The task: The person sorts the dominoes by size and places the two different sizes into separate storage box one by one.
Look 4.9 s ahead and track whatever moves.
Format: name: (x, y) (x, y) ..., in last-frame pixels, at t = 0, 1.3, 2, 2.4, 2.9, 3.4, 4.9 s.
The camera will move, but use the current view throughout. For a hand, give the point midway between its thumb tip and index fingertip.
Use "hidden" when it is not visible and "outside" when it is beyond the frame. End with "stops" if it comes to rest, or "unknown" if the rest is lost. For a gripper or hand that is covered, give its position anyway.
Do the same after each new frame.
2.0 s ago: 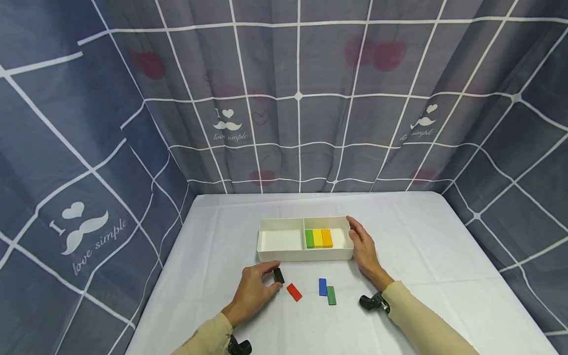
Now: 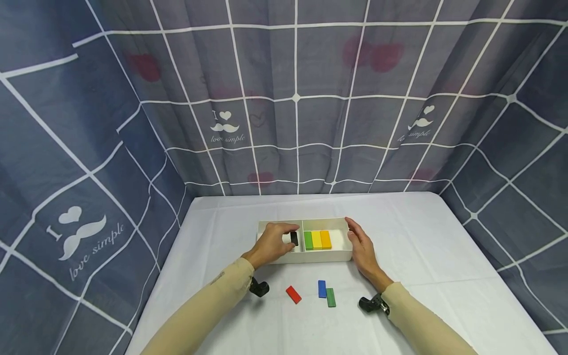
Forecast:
left hand: (295, 238) (300, 240) (301, 239) (299, 235) (299, 232) (301, 235) (288, 281)

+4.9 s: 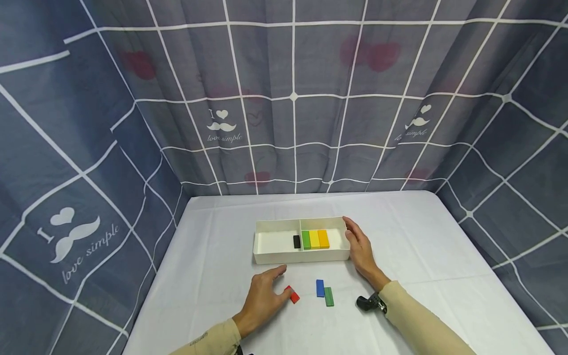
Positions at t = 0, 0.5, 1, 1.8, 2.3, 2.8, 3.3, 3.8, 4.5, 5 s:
small red domino: (293, 295) (293, 295) (292, 294) (292, 292) (290, 291) (289, 282) (288, 268) (286, 257) (284, 242) (285, 237)
left hand: (287, 281) (289, 292) (292, 294) (292, 292) (289, 292) (288, 283) (285, 270) (285, 260) (283, 243) (285, 236)

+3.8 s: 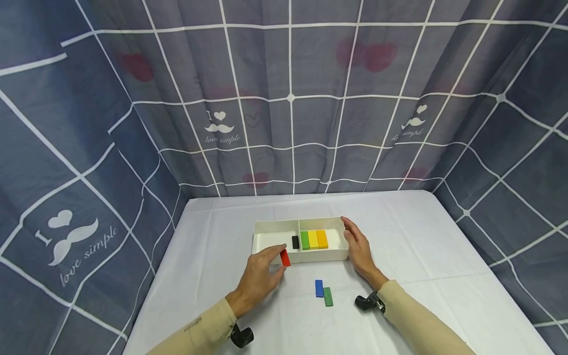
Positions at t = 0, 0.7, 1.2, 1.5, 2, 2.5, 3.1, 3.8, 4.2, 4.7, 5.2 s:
small red domino: (285, 257) (283, 242) (284, 237) (286, 236) (288, 237) stops
left hand: (284, 260) (281, 244) (284, 236) (286, 236) (289, 237) (288, 238) (289, 242) (290, 243) (289, 242) (291, 239) (295, 231)

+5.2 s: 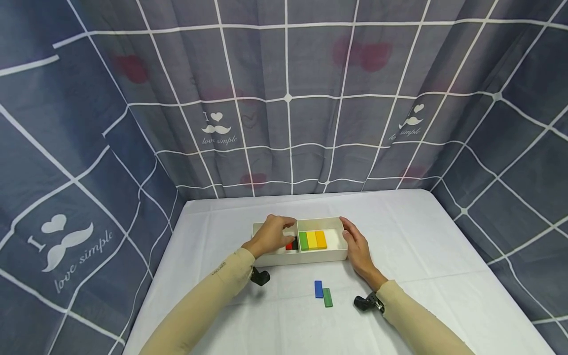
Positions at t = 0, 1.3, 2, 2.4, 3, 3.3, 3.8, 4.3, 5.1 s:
left hand: (294, 232) (311, 248) (317, 269) (317, 277) (320, 288) stops

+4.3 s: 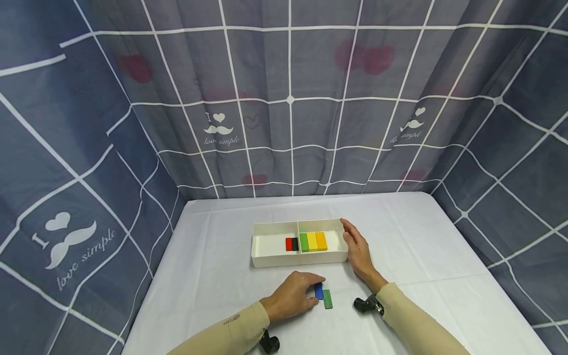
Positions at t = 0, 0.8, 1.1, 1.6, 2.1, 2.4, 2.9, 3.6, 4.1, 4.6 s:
small blue domino: (319, 291) (319, 289) (318, 282) (317, 271) (310, 261) (305, 253) (296, 243) (288, 235) (284, 235) (284, 240)
left hand: (321, 294) (321, 290) (321, 284) (319, 274) (312, 263) (306, 255) (297, 245) (289, 236) (285, 237) (284, 241)

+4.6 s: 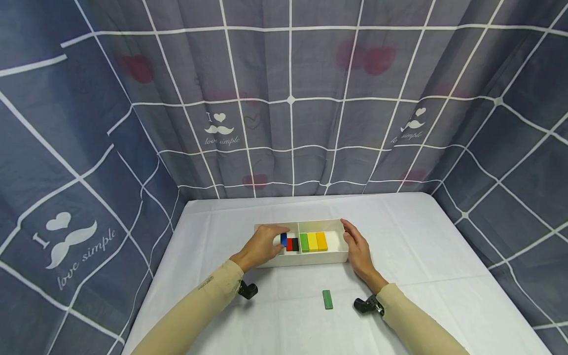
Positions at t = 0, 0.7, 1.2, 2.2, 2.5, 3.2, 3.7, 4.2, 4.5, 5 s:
left hand: (285, 241) (284, 243) (283, 244) (284, 245) (285, 245) (290, 241) (302, 239) (309, 246) (314, 252) (319, 262)

